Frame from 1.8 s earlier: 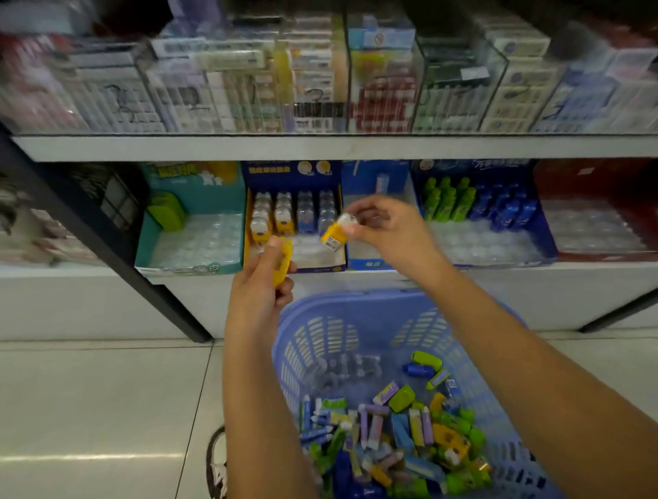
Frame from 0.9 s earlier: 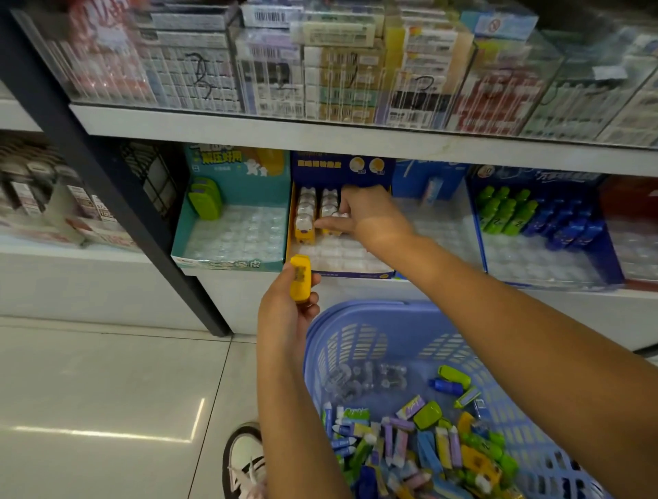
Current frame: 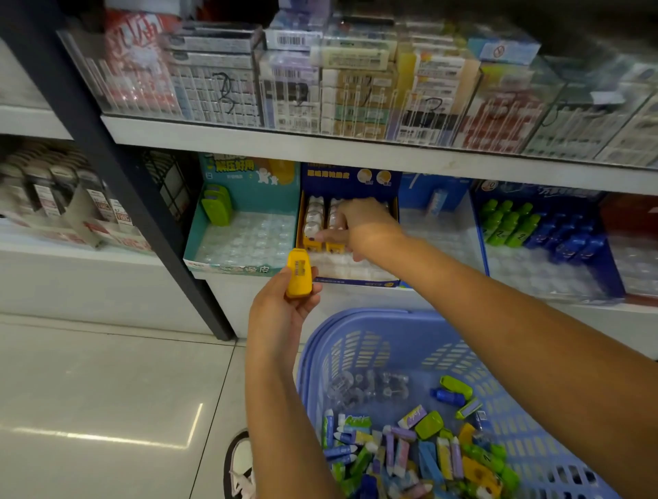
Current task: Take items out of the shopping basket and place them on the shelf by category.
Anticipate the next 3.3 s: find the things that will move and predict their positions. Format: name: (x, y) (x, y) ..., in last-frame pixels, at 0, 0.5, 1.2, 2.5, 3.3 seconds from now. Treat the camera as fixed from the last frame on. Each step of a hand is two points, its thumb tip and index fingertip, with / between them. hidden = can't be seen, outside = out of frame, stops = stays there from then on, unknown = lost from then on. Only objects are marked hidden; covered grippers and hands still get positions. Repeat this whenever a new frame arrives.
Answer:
flat yellow eraser: (298, 273) (261, 221) (243, 202) stops
left hand: (287, 269)/(307, 264) (244, 228)/(270, 222) (270, 266)/(259, 247) (409, 477)/(400, 449) (440, 320)/(456, 331)
right hand: (317, 237)/(341, 230) (264, 229)/(255, 207) (244, 197)/(250, 198) (451, 468)/(447, 448) (463, 352)/(463, 323)

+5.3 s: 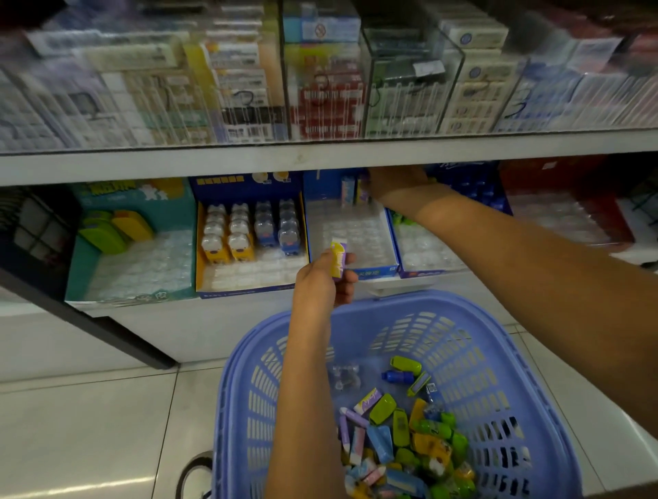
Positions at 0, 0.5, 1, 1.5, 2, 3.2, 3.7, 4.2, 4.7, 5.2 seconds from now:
purple and yellow gum-pack eraser: (338, 258) (344, 257) (368, 184) (366, 189) (365, 197) stops
flat lime green eraser: (401, 428) (401, 428) (401, 428) (401, 428) (401, 428) (398, 425) (420, 361) (435, 330) (430, 324) (357, 279)
flat lime green eraser: (382, 408) (382, 408) (382, 408) (382, 408) (382, 408) (382, 408) (392, 408) (398, 399) (405, 389) (266, 286)
left hand: (330, 253)/(358, 260) (357, 241)/(367, 268) (373, 274)/(361, 250) (369, 277)/(360, 248) (368, 278)/(361, 249) (372, 420)/(372, 407) (387, 407)/(374, 393) (400, 404)/(386, 390) (404, 383)/(398, 392) (261, 270)/(280, 272)
right hand: (364, 175)/(368, 172) (356, 270)/(342, 246) (376, 185)/(373, 194) (365, 181)/(364, 189) (369, 179)/(370, 187) (400, 418)/(396, 411) (410, 356)/(406, 363) (434, 316)/(422, 325) (435, 332)/(423, 309) (362, 265)/(360, 250)

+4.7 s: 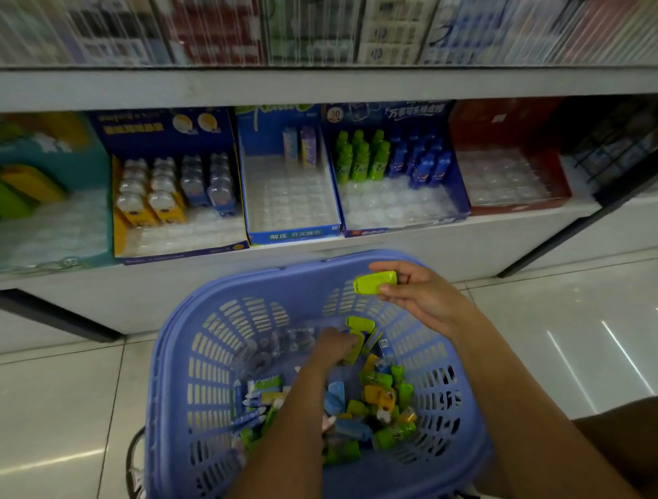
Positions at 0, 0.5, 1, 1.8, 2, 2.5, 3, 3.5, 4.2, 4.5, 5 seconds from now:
flat lime green eraser: (375, 283) (283, 240) (42, 187) outside outside outside stops
flat lime green eraser: (354, 347) (179, 248) outside outside outside outside outside outside stops
left hand: (356, 341)/(349, 350) (183, 231)/(206, 233) outside/(2, 272) outside outside outside (26, 275)/outside (25, 274)/outside (172, 263)/(181, 293) (327, 391)/(318, 387) (329, 401)/(317, 399)
right hand: (379, 290)/(369, 268) (292, 222)/(291, 206) (59, 183)/(49, 157) outside outside/(2, 195) outside outside outside (246, 307)/(269, 315) (379, 380)/(383, 379) (352, 387)/(348, 382)

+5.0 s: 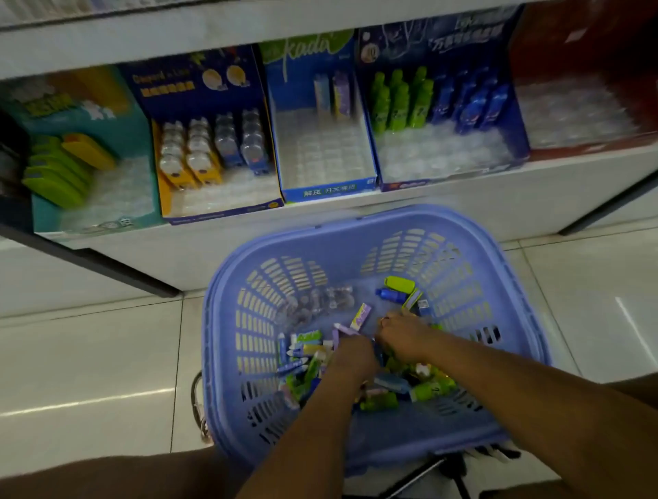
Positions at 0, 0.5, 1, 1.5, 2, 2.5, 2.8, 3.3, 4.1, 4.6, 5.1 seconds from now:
flat lime green eraser: (400, 284) (400, 284) (400, 284) (390, 282) (397, 290) (303, 229) (195, 197) (78, 222) (41, 203) (53, 205) (48, 200)
flat lime green eraser: hidden hidden hidden (354, 297) (341, 289) (249, 237) (152, 225) (44, 252) (67, 254) (74, 250) (30, 230)
left hand: (368, 356)/(356, 353) (361, 355)/(355, 346) (369, 349)/(374, 333) (362, 288)/(370, 310) (336, 269)/(354, 278) (275, 227)/(276, 239) (169, 199)/(187, 211) (55, 220)/(63, 225) (72, 223)/(82, 234) (73, 223)/(87, 233) (22, 227)/outside
right hand: (391, 344)/(386, 339) (396, 364)/(397, 358) (397, 374)/(401, 363) (394, 295)/(396, 275) (384, 294)/(396, 292) (300, 235)/(284, 212) (199, 208)/(176, 189) (64, 235)/(41, 209) (36, 198)/(19, 181) (66, 194)/(38, 176) (9, 226)/outside

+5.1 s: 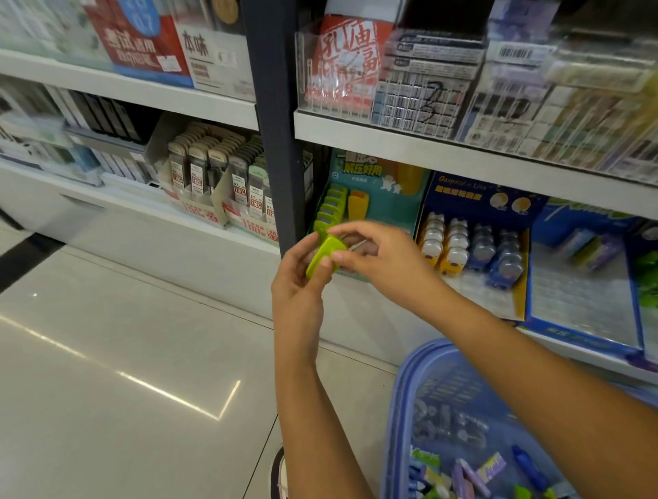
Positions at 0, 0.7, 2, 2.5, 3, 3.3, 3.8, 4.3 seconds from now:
flat lime green eraser: (326, 256) (313, 244) (319, 243) stops
flat yellow eraser: hidden hidden outside outside (583, 386) (532, 323) (366, 210) (352, 215)
flat yellow eraser: hidden hidden hidden hidden (533, 373) (476, 310) (361, 280) (356, 275)
left hand: (329, 254)/(322, 233) (322, 253)/(302, 241) outside outside (555, 390)/(552, 383) (494, 309)/(508, 316) (353, 260)/(381, 271) (341, 266)/(359, 270)
right hand: (328, 251)/(325, 230) (327, 239)/(310, 214) outside/(541, 494) outside (602, 388)/(572, 379) (534, 326)/(523, 310) (371, 210)/(370, 184) (360, 208)/(355, 192)

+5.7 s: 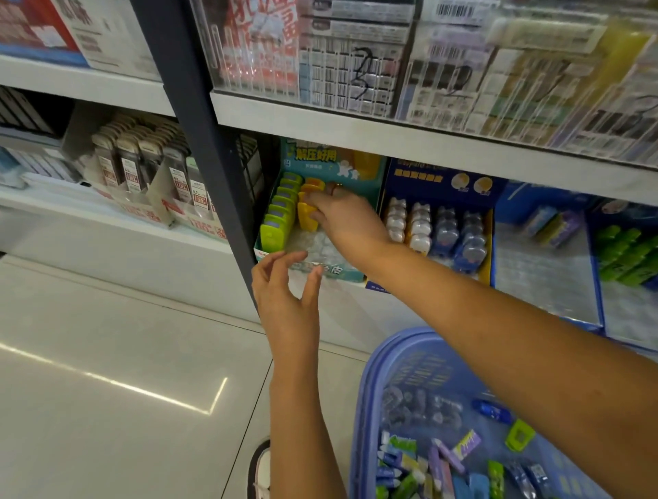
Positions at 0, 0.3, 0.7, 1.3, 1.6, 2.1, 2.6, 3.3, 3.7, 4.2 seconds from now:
flat light blue eraser: outside outside outside outside outside (534, 425) (390, 190) (340, 197) (337, 198) (335, 199)
flat light blue eraser: hidden hidden outside outside (481, 489) (502, 370) (358, 286) (322, 278) (321, 277) (318, 274)
left hand: (322, 263)/(308, 251) (325, 264)/(302, 247) (477, 333)/(473, 362) (461, 491)/(453, 474) (461, 481)/(461, 480) (486, 366)/(496, 355) (351, 261)/(372, 261) (330, 260)/(326, 251) stops
right hand: (314, 212)/(305, 198) (325, 213)/(311, 188) (489, 398)/(503, 409) outside outside (522, 411)/(511, 394) (399, 184)/(407, 171) (348, 188)/(342, 179) (345, 183)/(345, 189) (346, 186)/(348, 193)

